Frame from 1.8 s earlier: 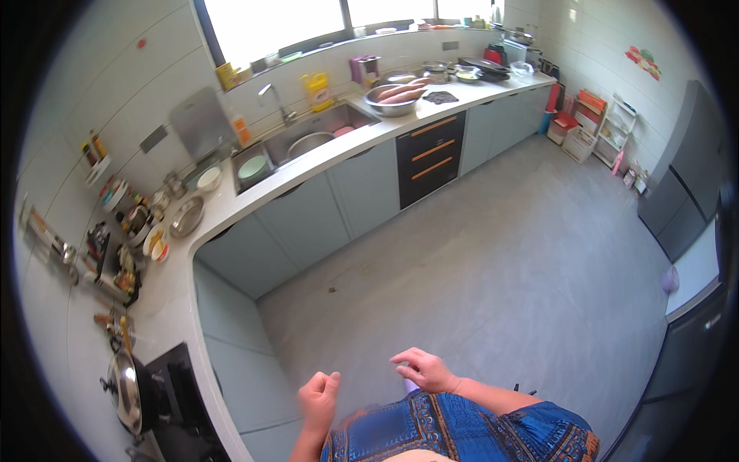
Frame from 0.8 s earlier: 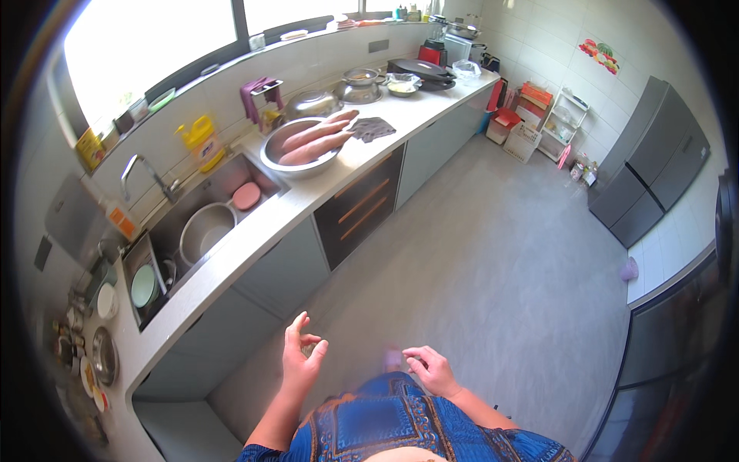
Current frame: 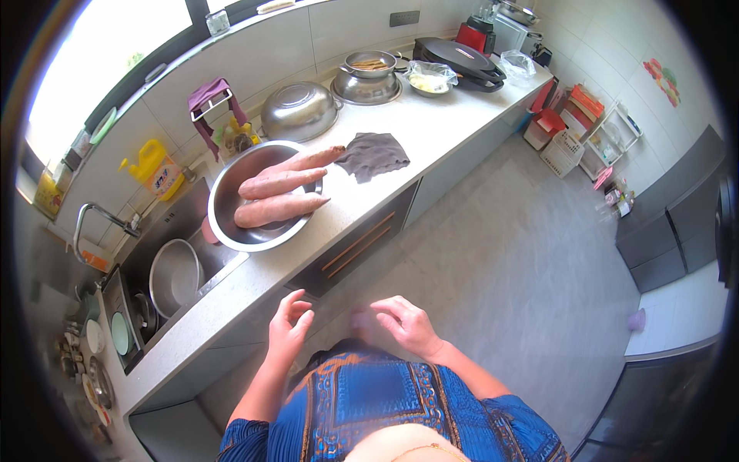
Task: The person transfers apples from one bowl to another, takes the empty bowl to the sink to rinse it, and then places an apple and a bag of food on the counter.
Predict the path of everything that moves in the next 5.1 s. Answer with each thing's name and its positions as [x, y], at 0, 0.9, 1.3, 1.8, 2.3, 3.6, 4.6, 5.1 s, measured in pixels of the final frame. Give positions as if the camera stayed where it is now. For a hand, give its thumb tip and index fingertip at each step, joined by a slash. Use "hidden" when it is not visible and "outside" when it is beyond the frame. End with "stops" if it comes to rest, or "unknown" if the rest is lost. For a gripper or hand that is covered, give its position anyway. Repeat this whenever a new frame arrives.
dark gray cloth: [372, 155] [372, 155] [372, 155] [372, 155] [365, 162] [347, 164] stops
left hand: [311, 316]/[302, 293] [405, 202]/[398, 195] [393, 202]/[382, 197] [384, 204]/[373, 200] [382, 207]/[371, 203] [381, 204]/[374, 197] [425, 105]/[410, 109] [427, 114]/[416, 112]
right hand: [381, 317]/[378, 307] [454, 173]/[450, 170] [432, 168]/[426, 166] [391, 166]/[381, 159] [361, 175]/[349, 164] [426, 140]/[427, 142] [467, 119]/[467, 119] [467, 121]/[466, 121]

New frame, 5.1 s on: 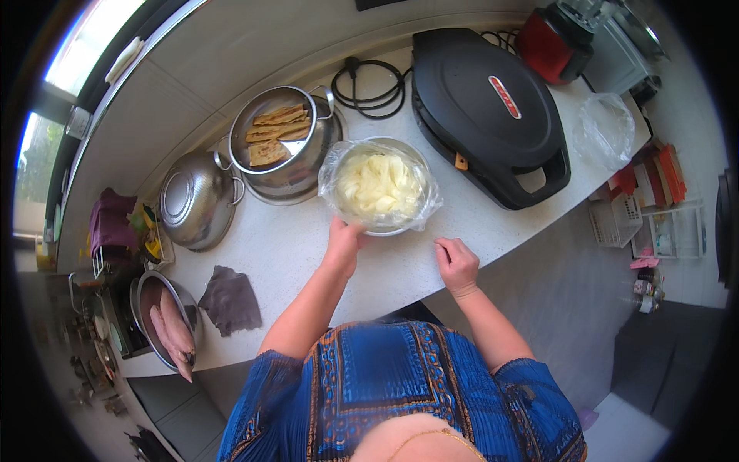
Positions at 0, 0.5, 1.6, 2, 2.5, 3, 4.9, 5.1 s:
small steel bowl: [380, 188] [388, 175] stops
clear plastic bag of pale yellow food: [380, 184] [390, 170] stops
white bowl with leaf pattern: hidden hidden hidden hidden hidden [668, 47] [666, 43] [639, 115]
left hand: [367, 224]/[361, 201] [372, 211]/[365, 189] [407, 290]/[412, 266] [549, 286]/[565, 268] [610, 200]/[623, 187] [616, 122]/[623, 107] [630, 150]/[629, 137] [645, 198]/[621, 176]
right hand: [440, 246]/[440, 244] [437, 247]/[439, 246] [435, 248]/[437, 245] [570, 300]/[571, 294] [661, 218]/[662, 212] [694, 122]/[695, 117] unknown

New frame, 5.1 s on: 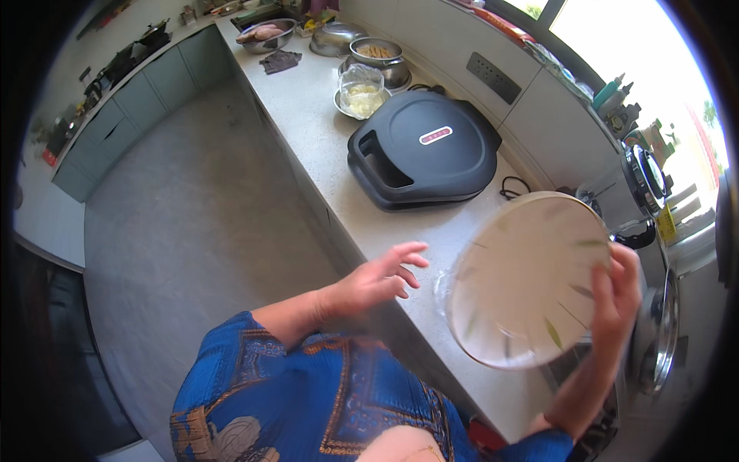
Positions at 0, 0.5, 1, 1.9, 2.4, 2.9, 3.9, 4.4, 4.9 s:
white bowl with leaf pattern: [531, 281] [305, 166] [274, 138] [308, 90] [312, 93] [312, 91] stops
left hand: [406, 285]/[424, 245] [255, 155]/[285, 160] [243, 140]/[261, 145] [289, 86]/[297, 94] [292, 89]/[296, 97] [292, 89]/[296, 93] [264, 89]/[267, 87] [282, 80]/[287, 80] [290, 77]/[295, 78]
right hand: [599, 263]/[603, 247] [349, 150]/[355, 146] [321, 190]/[324, 183] [338, 167]/[339, 170] [336, 168]/[337, 169] [335, 168]/[337, 170] [339, 131]/[340, 133] [366, 112]/[398, 93] [377, 115]/[398, 104]

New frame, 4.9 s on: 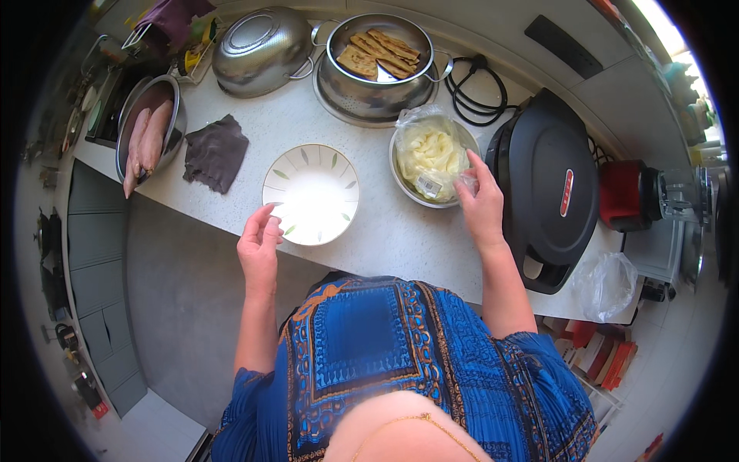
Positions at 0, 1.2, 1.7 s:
clear plastic bag of pale yellow food: [433, 156] [474, 132] [383, 156]
left hand: [274, 220]/[273, 206] [278, 199]/[280, 188] [311, 173]/[362, 147]
right hand: [455, 186]/[472, 152] [518, 109]/[511, 108] [431, 121]/[420, 115]

